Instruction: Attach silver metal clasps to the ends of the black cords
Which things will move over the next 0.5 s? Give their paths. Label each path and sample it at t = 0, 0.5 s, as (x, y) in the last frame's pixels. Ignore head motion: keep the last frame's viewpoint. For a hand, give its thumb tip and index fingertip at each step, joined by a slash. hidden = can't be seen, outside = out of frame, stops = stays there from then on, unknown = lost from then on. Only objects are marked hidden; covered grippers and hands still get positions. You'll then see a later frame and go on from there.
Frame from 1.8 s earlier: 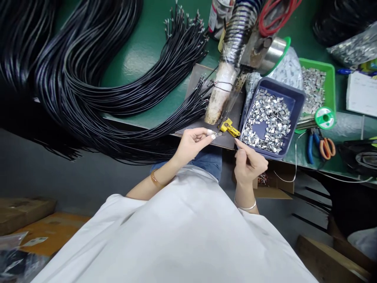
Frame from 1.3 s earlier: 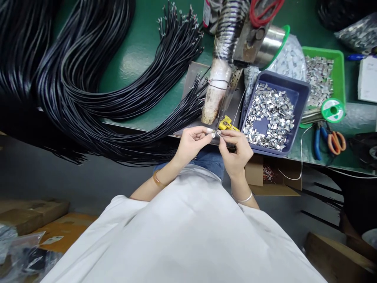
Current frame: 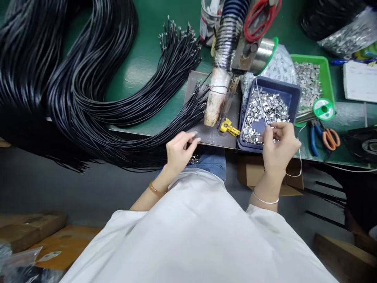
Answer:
black cord: (188, 143) (166, 111)
silver metal clasp: (199, 139) (171, 105)
left hand: (199, 139)/(199, 134) (175, 108)/(178, 108)
right hand: (269, 128)/(268, 128) (256, 122)/(258, 124)

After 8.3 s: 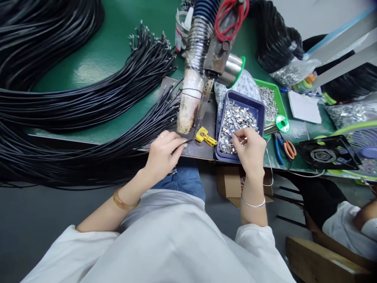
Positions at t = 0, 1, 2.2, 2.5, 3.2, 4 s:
black cord: (181, 143) (183, 153) (181, 154) (180, 154) (179, 149) (180, 145)
silver metal clasp: hidden (199, 148) (195, 152) (194, 150) (194, 146) (194, 141)
thin silver solder wire: (272, 182) (259, 182) (250, 179) (250, 179) (253, 178) (250, 175)
left hand: (184, 145)/(189, 145) (198, 155)/(195, 161) (193, 157)/(191, 158) (192, 157)/(189, 159) (195, 148)/(195, 149) (194, 142)/(193, 144)
right hand: (236, 136)/(236, 140) (203, 153)/(202, 153) (199, 157)/(195, 154) (199, 155)/(196, 154) (199, 157)/(200, 158) (200, 152)/(199, 152)

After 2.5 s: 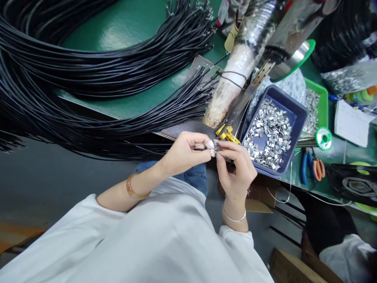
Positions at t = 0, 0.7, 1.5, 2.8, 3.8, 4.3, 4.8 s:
black cord: (199, 148) (199, 142) stops
silver metal clasp: (216, 148) (218, 143) (219, 138) stops
thin silver solder wire: (285, 201) (288, 201) (286, 197) (286, 195) stops
left hand: (213, 155)/(209, 156) (219, 147)/(217, 147) (219, 139)/(218, 141) (218, 142)/(216, 144) (216, 143)/(214, 145) stops

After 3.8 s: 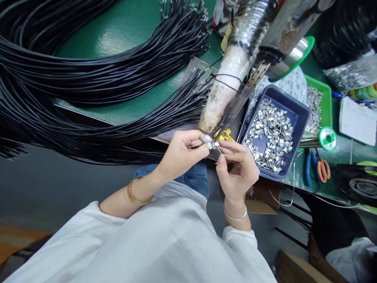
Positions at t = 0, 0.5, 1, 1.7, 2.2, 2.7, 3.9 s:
black cord: (196, 146) (197, 145) (197, 146) (194, 153) (195, 158) (195, 147) (193, 152)
silver metal clasp: (216, 145) (215, 143) (216, 144) (214, 148) (218, 155) (215, 144) (217, 150)
left hand: (212, 147)/(210, 150) (212, 146)/(211, 149) (212, 148)/(210, 150) (213, 155)/(211, 159) (214, 160)/(216, 163) (210, 148)/(212, 149) (207, 153)/(207, 158)

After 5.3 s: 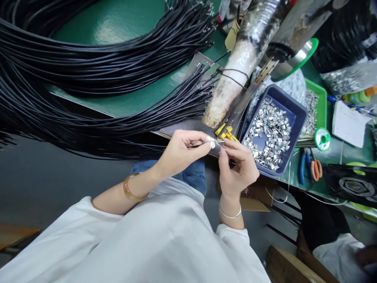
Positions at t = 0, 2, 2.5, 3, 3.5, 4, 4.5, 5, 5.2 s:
black cord: (197, 144) (186, 208) (156, 154) hidden hidden hidden hidden hidden hidden
black cord: hidden hidden hidden hidden hidden (154, 171) (197, 179) (196, 144) (193, 144)
silver metal clasp: (219, 142) (195, 219) hidden hidden hidden hidden hidden hidden hidden
thin silver solder wire: (283, 203) hidden (280, 210) (280, 209) (280, 208) (270, 124) (271, 112) (290, 201) (289, 202)
left hand: (216, 145)/(217, 149) (187, 223)/(189, 226) (180, 148)/(180, 147) (177, 137)/(175, 131) unknown
right hand: (222, 151)/(224, 151) (274, 173)/(285, 164) (250, 158)/(254, 160) (243, 155)/(247, 158) (242, 153)/(243, 156) (265, 155)/(270, 157) (260, 146)/(265, 148) (266, 144)/(265, 149) (263, 143)/(261, 147)

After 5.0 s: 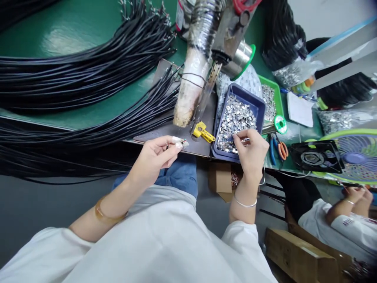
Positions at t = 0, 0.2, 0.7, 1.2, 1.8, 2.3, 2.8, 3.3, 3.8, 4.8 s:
black cord: (171, 145) (168, 146) (172, 149) (174, 155) (176, 156) (171, 149) (173, 144) (172, 141) stops
silver metal clasp: hidden hidden (204, 144) (193, 150) (193, 154) (191, 148) (192, 142) (191, 140) (193, 137) (191, 137)
thin silver solder wire: (263, 181) (263, 182) (256, 183) (256, 181) (255, 181) (252, 181) (254, 179) (253, 179) stops
left hand: (186, 148)/(182, 147) (186, 146)/(182, 147) (191, 149)/(186, 152) (194, 157)/(192, 157) (196, 155)/(190, 163) (193, 152)/(188, 152) (190, 144)/(187, 150) (187, 140)/(186, 147) (188, 138)/(188, 145) (188, 141)/(189, 145)
right hand: (237, 136)/(237, 140) (236, 135)/(234, 139) (211, 147)/(212, 150) (194, 153)/(193, 152) (195, 155)/(194, 155) (198, 157)/(199, 156) (194, 150)/(194, 152) (194, 148)/(195, 150) (195, 146)/(197, 147) (195, 145)/(196, 146)

